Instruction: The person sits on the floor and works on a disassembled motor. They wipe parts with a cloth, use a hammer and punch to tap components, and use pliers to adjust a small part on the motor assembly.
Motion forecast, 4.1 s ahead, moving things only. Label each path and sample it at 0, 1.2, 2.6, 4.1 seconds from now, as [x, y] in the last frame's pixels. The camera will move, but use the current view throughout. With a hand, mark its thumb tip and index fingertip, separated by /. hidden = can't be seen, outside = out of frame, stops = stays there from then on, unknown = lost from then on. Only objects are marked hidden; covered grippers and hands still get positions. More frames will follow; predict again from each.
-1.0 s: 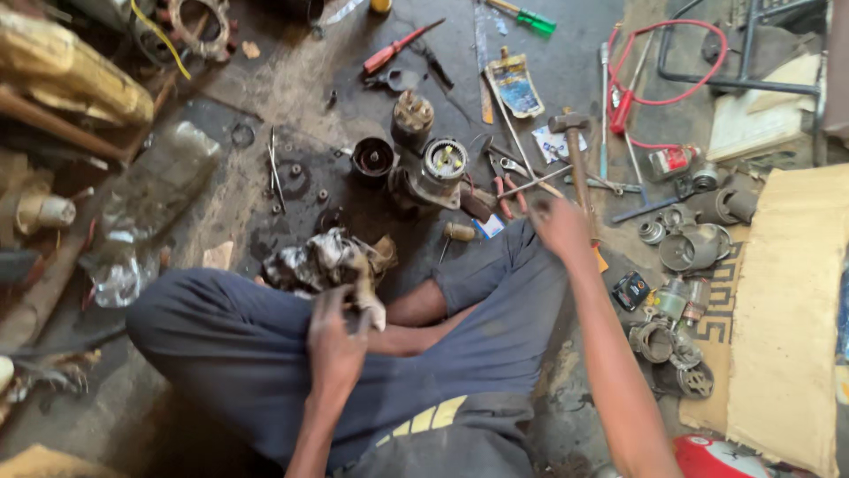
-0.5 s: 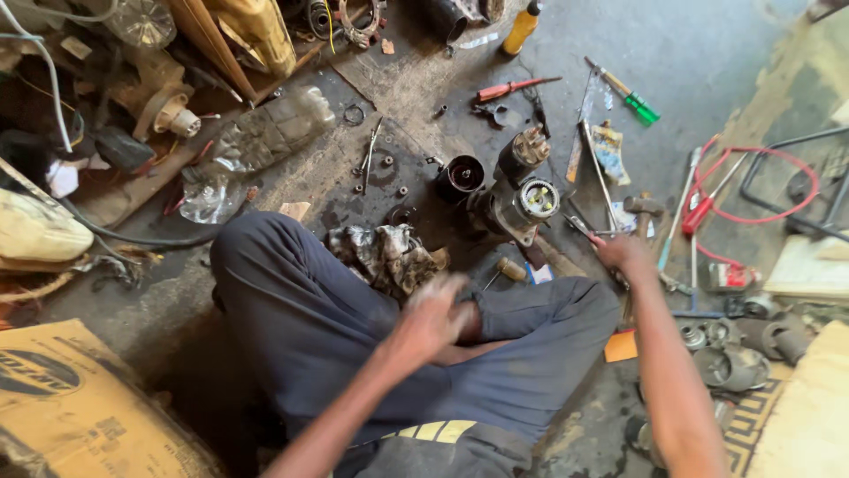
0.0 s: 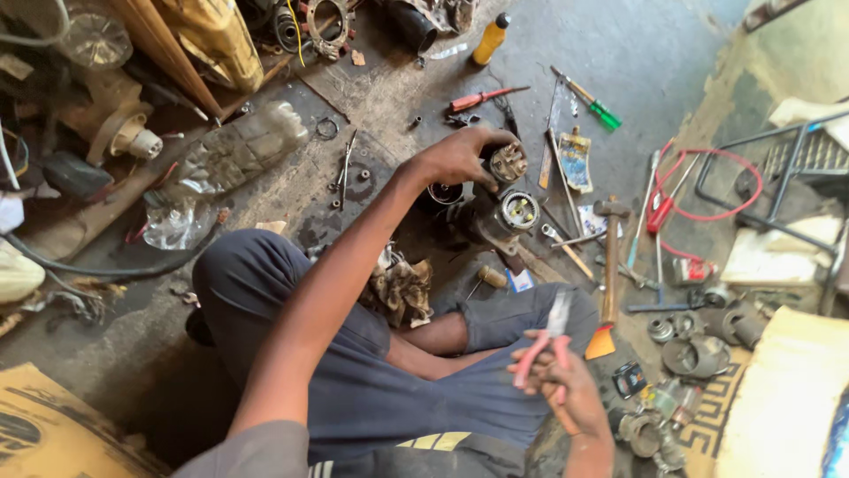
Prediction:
red-handled long-nose pliers: [549, 345] [480, 295] [478, 280] [471, 278]
cylindrical motor armature with brush holder: [505, 163] [495, 221] [504, 225] [504, 220]
left hand: [492, 195]/[519, 154] [498, 239]/[503, 199] [498, 253]/[513, 208] [504, 247]/[512, 202]
right hand: [547, 367]/[532, 333] [469, 338]/[459, 282] [474, 278]/[463, 269] [465, 273]/[449, 277]

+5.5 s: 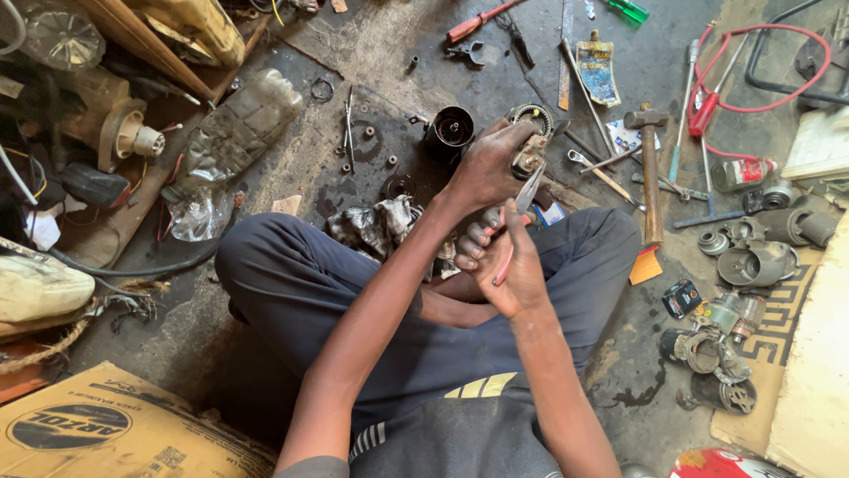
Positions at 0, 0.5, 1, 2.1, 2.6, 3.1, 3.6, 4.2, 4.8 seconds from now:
red-handled long-nose pliers: [512, 223] [516, 221] [512, 226] [513, 225] [512, 223] [504, 227] [520, 350] [493, 217] hidden
cylindrical motor armature with brush holder: [525, 161] [528, 159] [530, 157] [531, 154] [531, 153] [515, 150] [506, 153] hidden hidden
left hand: [539, 187]/[537, 130] [539, 174]/[541, 129] [542, 174]/[538, 132] [540, 172]/[538, 133] [541, 171]/[539, 128] [535, 176]/[532, 122] [443, 222]/[440, 210] [463, 216]/[456, 200] [502, 249]/[495, 222]
right hand: [512, 202]/[496, 228] [512, 208]/[502, 236] [510, 215]/[493, 222] [515, 216]/[494, 217] [512, 210]/[501, 226] [509, 223]/[488, 226] [523, 368]/[528, 350] [478, 214]/[482, 202] [511, 256]/[500, 253]

